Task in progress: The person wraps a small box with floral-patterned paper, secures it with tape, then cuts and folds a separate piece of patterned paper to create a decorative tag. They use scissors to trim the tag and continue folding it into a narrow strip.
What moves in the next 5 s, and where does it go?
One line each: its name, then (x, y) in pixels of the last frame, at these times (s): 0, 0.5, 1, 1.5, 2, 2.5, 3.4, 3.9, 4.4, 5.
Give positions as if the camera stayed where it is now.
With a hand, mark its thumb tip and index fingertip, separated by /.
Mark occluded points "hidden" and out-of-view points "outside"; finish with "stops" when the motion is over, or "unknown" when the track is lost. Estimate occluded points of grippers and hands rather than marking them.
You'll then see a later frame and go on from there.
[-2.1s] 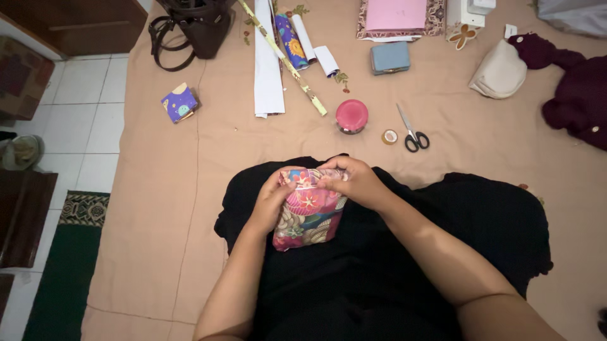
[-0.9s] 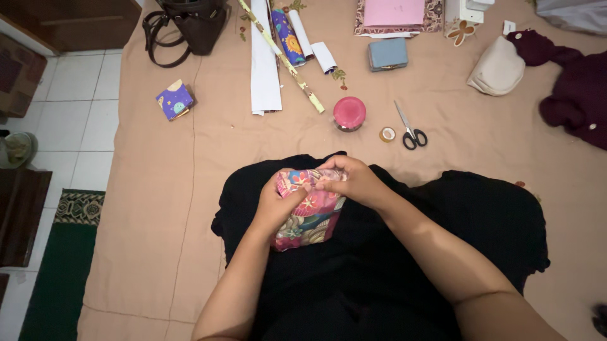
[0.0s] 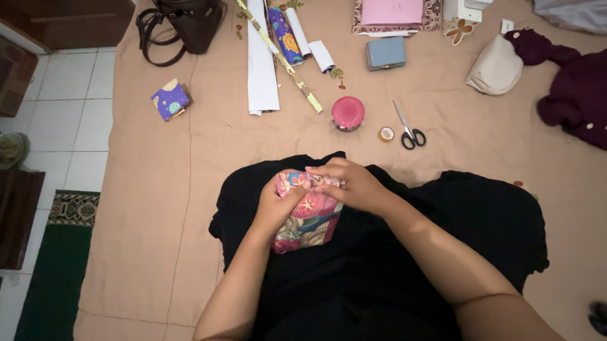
package wrapped in pink floral paper: (307, 210) (305, 211) (304, 201) (304, 199) (306, 200) (302, 199) (297, 208) (296, 209) (296, 206) (306, 205)
left hand: (307, 185)/(305, 178) (302, 181)/(301, 175) (292, 181)/(291, 169) (292, 178)/(290, 166) (289, 178)/(289, 166) (281, 175)/(287, 166) (284, 177)/(293, 168) (283, 178)/(292, 170) (282, 177)/(290, 169) (294, 183)/(297, 167)
right hand: (320, 191)/(308, 170) (324, 189)/(313, 182) (337, 127)/(342, 115) (332, 116)/(336, 115) (343, 112)/(347, 112) (309, 138)/(308, 135) (294, 183)/(291, 177) (292, 187)/(289, 180) (291, 213)/(284, 182) (312, 164)/(315, 163)

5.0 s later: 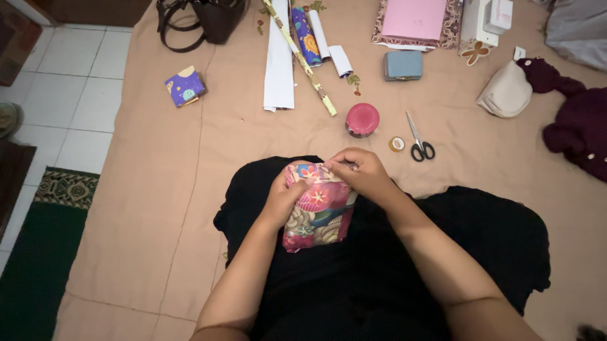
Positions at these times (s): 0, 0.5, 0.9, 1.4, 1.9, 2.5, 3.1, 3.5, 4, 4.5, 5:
left hand: (308, 183)/(312, 168) (316, 183)/(313, 170) (297, 169)/(298, 165) (313, 181)/(308, 172) (308, 180)/(303, 172) (308, 175)/(305, 170) (312, 179)/(307, 174) stops
right hand: (328, 167)/(330, 166) (336, 164)/(335, 159) (349, 144)/(355, 129) (346, 133)/(348, 132) (353, 130)/(356, 132) (328, 172)/(325, 167) (327, 183)/(325, 179) (327, 184)/(325, 181) (327, 192)/(327, 190) (332, 176)/(332, 173) (328, 189)/(327, 184)

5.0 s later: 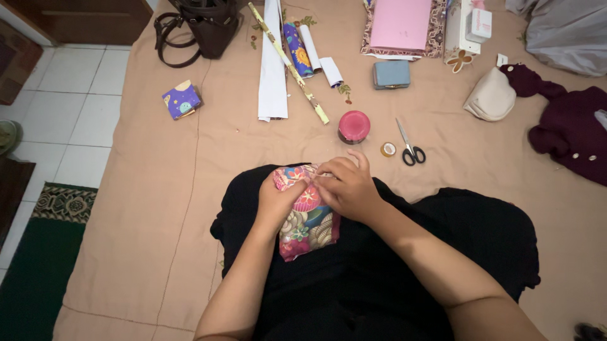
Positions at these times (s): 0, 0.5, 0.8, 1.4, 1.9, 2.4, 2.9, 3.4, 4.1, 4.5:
package wrapped in pink floral paper: (307, 211) (306, 209) (307, 209) (310, 153) (343, 121) (345, 144) (353, 154) (289, 117) (304, 134) (300, 137)
round jar with pink lid: (354, 127) (354, 127) (354, 127) (354, 127) (354, 127) (354, 127) (354, 127) (354, 127) (372, 118) (385, 116)
left hand: (305, 180)/(301, 175) (301, 179)/(297, 175) (299, 178)/(297, 175) (275, 119)/(273, 113) (319, 110)/(322, 103) (324, 111)/(330, 111) (330, 117)/(337, 118) (284, 120)/(282, 115) (301, 131)/(297, 128) (292, 131)/(274, 129)
right hand: (320, 187)/(318, 183) (317, 212)/(312, 183) (320, 209)/(311, 184) (328, 178)/(327, 144) (353, 150)/(352, 126) (361, 133)/(360, 128) (372, 114)/(371, 129) (391, 120)/(388, 122) (382, 111)/(381, 118) (400, 108)/(406, 106)

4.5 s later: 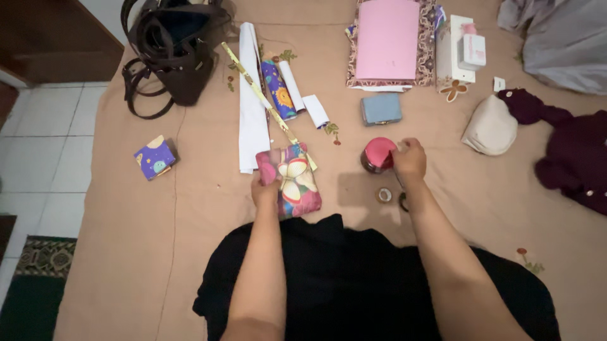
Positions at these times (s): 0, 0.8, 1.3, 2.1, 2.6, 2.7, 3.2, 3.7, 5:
black-handled scissors: (402, 199) (402, 199) (402, 199) (402, 199) (402, 199) (402, 199) (402, 199) (402, 199) (345, 201)
white-backed sheet of purple wrapping paper: (316, 111) (315, 106) (304, 145) (344, 211) (351, 221) (357, 202) (350, 180) (343, 177) (302, 154)
left hand: (280, 175)/(261, 173) (318, 186)/(305, 159) (293, 157)/(295, 155) (344, 198)/(344, 191) (359, 218)/(353, 199) (355, 205)/(345, 185) (337, 175)/(334, 164) (327, 174)/(329, 167) (288, 157)/(290, 151)
right hand: (393, 146)/(400, 142) (315, 133)/(317, 119) (324, 148)/(318, 138) (350, 218)/(353, 195) (363, 197)/(361, 196) (371, 178)/(365, 176) (382, 159)/(384, 160) (413, 167)/(420, 164) (361, 212)/(353, 222)

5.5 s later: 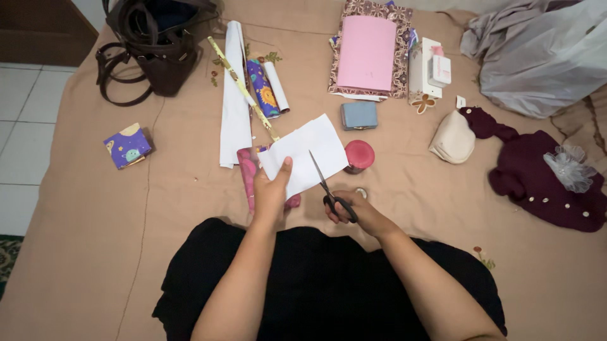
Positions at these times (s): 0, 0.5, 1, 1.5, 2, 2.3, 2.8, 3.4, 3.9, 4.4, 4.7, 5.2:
black-handled scissors: (328, 191) (324, 190) (324, 188) (330, 183) (330, 184) (330, 184) (330, 184) (348, 171) (401, 180) (387, 202) (393, 198) (393, 198)
white-backed sheet of purple wrapping paper: (303, 156) (300, 155) (301, 156) (302, 170) (302, 171) (303, 172) (301, 172) (217, 151) (199, 180) stops
small purple space-patterned paper piece: hidden hidden hidden hidden hidden hidden hidden (311, 192) (322, 194) (323, 184) (332, 178) (330, 195)
left hand: (288, 158)/(289, 155) (284, 158)/(287, 154) (285, 158)/(288, 155) (300, 165)/(303, 162) (302, 167)/(305, 163) (302, 167)/(304, 162) (301, 168)/(304, 164) (216, 150)/(214, 146) (317, 202)/(313, 185) (319, 190)/(312, 188) (329, 182)/(314, 180) (318, 177)/(320, 172)
right hand: (335, 201)/(331, 214) (327, 207)/(331, 215) (328, 204)/(333, 214) (334, 198)/(334, 209) (336, 199)/(333, 209) (337, 200)/(333, 210) (340, 201)/(335, 212) (349, 183)/(344, 186) (395, 187)/(404, 196) (390, 199)/(392, 199) (349, 186)/(345, 182) (338, 190)/(333, 182)

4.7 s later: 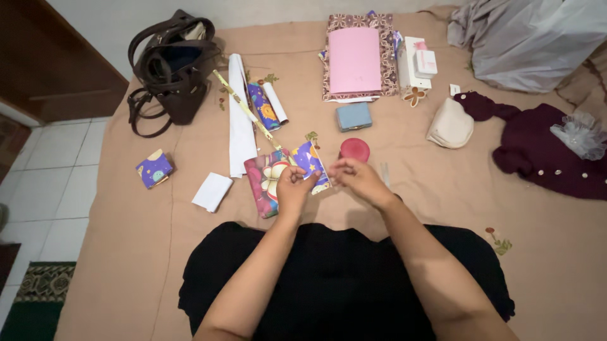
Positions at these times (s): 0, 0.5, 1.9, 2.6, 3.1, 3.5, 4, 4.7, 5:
small purple space-patterned paper piece: (310, 167) (306, 180) (299, 174) (303, 178) (306, 180) (306, 182) (303, 175) stops
left hand: (317, 174)/(304, 175) (303, 170)/(306, 166) (301, 169)/(305, 168) (304, 172)/(307, 171) (291, 166)/(292, 161) (304, 172)/(305, 174) (300, 167)/(302, 170) (293, 166)/(304, 168) (297, 169)/(295, 164)
right hand: (335, 175)/(333, 173) (323, 179)/(319, 173) (317, 178)/(316, 173) (317, 177)/(316, 178) (320, 178)/(320, 179) (324, 178)/(324, 180) (324, 179)/(325, 169) (326, 171)/(326, 169) (329, 168)/(326, 166)

